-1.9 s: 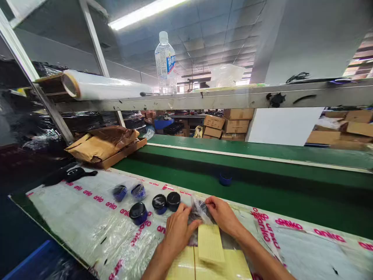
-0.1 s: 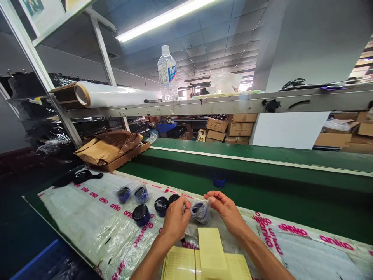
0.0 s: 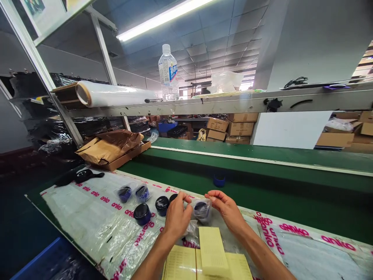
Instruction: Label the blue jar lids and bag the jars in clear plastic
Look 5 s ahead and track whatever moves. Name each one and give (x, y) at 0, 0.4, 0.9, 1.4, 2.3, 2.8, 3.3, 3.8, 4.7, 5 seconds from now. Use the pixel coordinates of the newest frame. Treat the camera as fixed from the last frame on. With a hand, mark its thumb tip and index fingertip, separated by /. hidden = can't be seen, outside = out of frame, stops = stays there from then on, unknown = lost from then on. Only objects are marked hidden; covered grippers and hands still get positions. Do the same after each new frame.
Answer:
blue jar with black lid: (201, 210) (205, 215) (169, 186) (153, 191) stops
clear plastic bag: (200, 210) (204, 215) (168, 183) (153, 189) stops
clear plastic bag: hidden hidden hidden hidden (193, 207) (194, 226) (188, 247) (183, 245) (176, 225) (175, 219)
left hand: (188, 207)/(191, 203) (195, 200)/(198, 207) (168, 173)/(165, 174) (151, 178)/(147, 176) (191, 190)/(188, 186) (182, 204)/(187, 210) (185, 219)/(193, 219) (183, 224)/(181, 231) (167, 215)/(166, 225) (169, 209)/(168, 215)
right hand: (210, 195)/(209, 195) (214, 196)/(213, 193) (210, 198)/(207, 200) (204, 203)/(204, 205) (206, 195)/(205, 204) (214, 194)/(200, 204) (185, 224)/(184, 230) (188, 217)/(191, 225) (187, 203)/(186, 209) (181, 204)/(184, 208)

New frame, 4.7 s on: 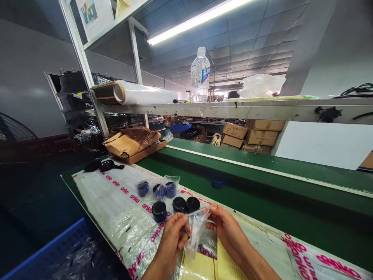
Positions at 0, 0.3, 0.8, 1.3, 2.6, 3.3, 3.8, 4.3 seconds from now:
blue jar with black lid: (193, 205) (193, 205) (193, 205) (202, 209) (203, 215) stops
clear plastic bag: (197, 227) (195, 221) (196, 212) (201, 210) (200, 213) (198, 211) (201, 208) (202, 211)
left hand: (189, 215)/(186, 225) (190, 209)/(188, 215) (188, 202)/(192, 204) (192, 202)/(194, 204) (189, 208)/(196, 207) (196, 223)/(198, 215) (198, 225)/(194, 216) (199, 226)/(196, 211)
right hand: (211, 207)/(208, 212) (201, 206)/(204, 211) (201, 199)/(202, 205) (205, 202)/(207, 207) (204, 205)/(206, 209) (209, 223)/(203, 219) (212, 214)/(205, 212) (205, 220)/(208, 205)

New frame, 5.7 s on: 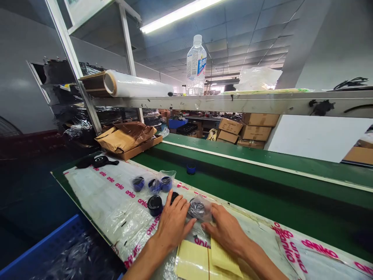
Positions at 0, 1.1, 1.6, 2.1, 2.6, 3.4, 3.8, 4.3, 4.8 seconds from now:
blue jar with black lid: (197, 208) (196, 207) (196, 206) (202, 208) (199, 197) (198, 212) (202, 216) (203, 213) (204, 210)
clear plastic bag: (198, 209) (197, 208) (198, 208) (204, 209) (198, 197) (198, 214) (202, 214) (203, 210) (203, 209)
left hand: (196, 220)/(193, 209) (188, 213)/(192, 203) (187, 214)/(189, 198) (199, 218)/(203, 199) (199, 196)/(199, 190) (190, 199)/(198, 202) (201, 206)/(199, 201) (189, 207)/(194, 209) (196, 192)/(200, 200)
right hand: (206, 225)/(203, 214) (203, 207)/(200, 202) (209, 200)/(205, 195) (210, 220)/(202, 194) (211, 198)/(208, 198) (206, 205)/(208, 210) (205, 201)/(201, 206) (214, 198)/(207, 196) (203, 218)/(201, 194)

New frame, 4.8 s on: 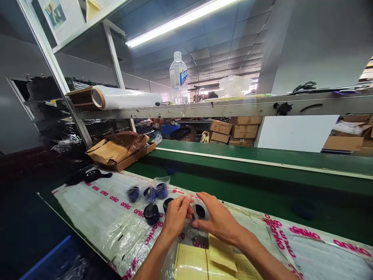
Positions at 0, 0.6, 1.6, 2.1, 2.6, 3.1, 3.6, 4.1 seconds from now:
blue jar with black lid: (199, 212) (197, 215) (135, 204) (144, 200) stops
clear plastic bag: (198, 211) (195, 215) (136, 202) (144, 198) stops
blue jar with black lid: (171, 170) (171, 170) (171, 170) (165, 167) (186, 158) (253, 195) (341, 254) (320, 246)
blue jar with black lid: (304, 208) (304, 208) (304, 208) (304, 208) (304, 208) (303, 192) hidden hidden
left hand: (189, 196)/(195, 203) (200, 230)/(198, 208) (143, 204)/(133, 196) (166, 163)/(163, 159) (184, 157)/(182, 155) (255, 207)/(254, 189) (350, 272)/(343, 247) (183, 210)/(187, 195)
right hand: (199, 220)/(195, 197) (202, 221)/(199, 223) (212, 213)/(213, 215) unknown

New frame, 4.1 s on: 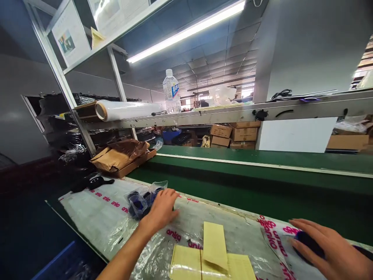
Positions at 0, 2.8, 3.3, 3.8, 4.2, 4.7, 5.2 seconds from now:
clear plastic bag: hidden outside outside outside (277, 275) (270, 274) (251, 266)
right hand: (282, 237)/(277, 222) outside outside outside/(372, 277) (319, 253)/(311, 249) (263, 241)/(259, 236) (237, 243)/(231, 236)

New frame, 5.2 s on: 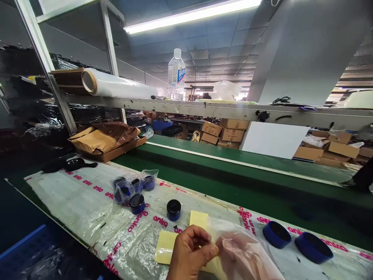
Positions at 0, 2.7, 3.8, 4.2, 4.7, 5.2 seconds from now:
clear plastic bag: (236, 249) (173, 257) (175, 216) (176, 214) (174, 213) (173, 208)
left hand: (220, 248)/(208, 243) (165, 236)/(171, 240) (164, 204)/(167, 203) (162, 215)/(169, 206) (171, 220)/(171, 205) (174, 203)/(171, 203)
right hand: (224, 230)/(219, 223) (178, 239)/(183, 252) (182, 201)/(181, 208) (186, 199)/(183, 199) (182, 219)/(177, 208) (180, 207)/(178, 204)

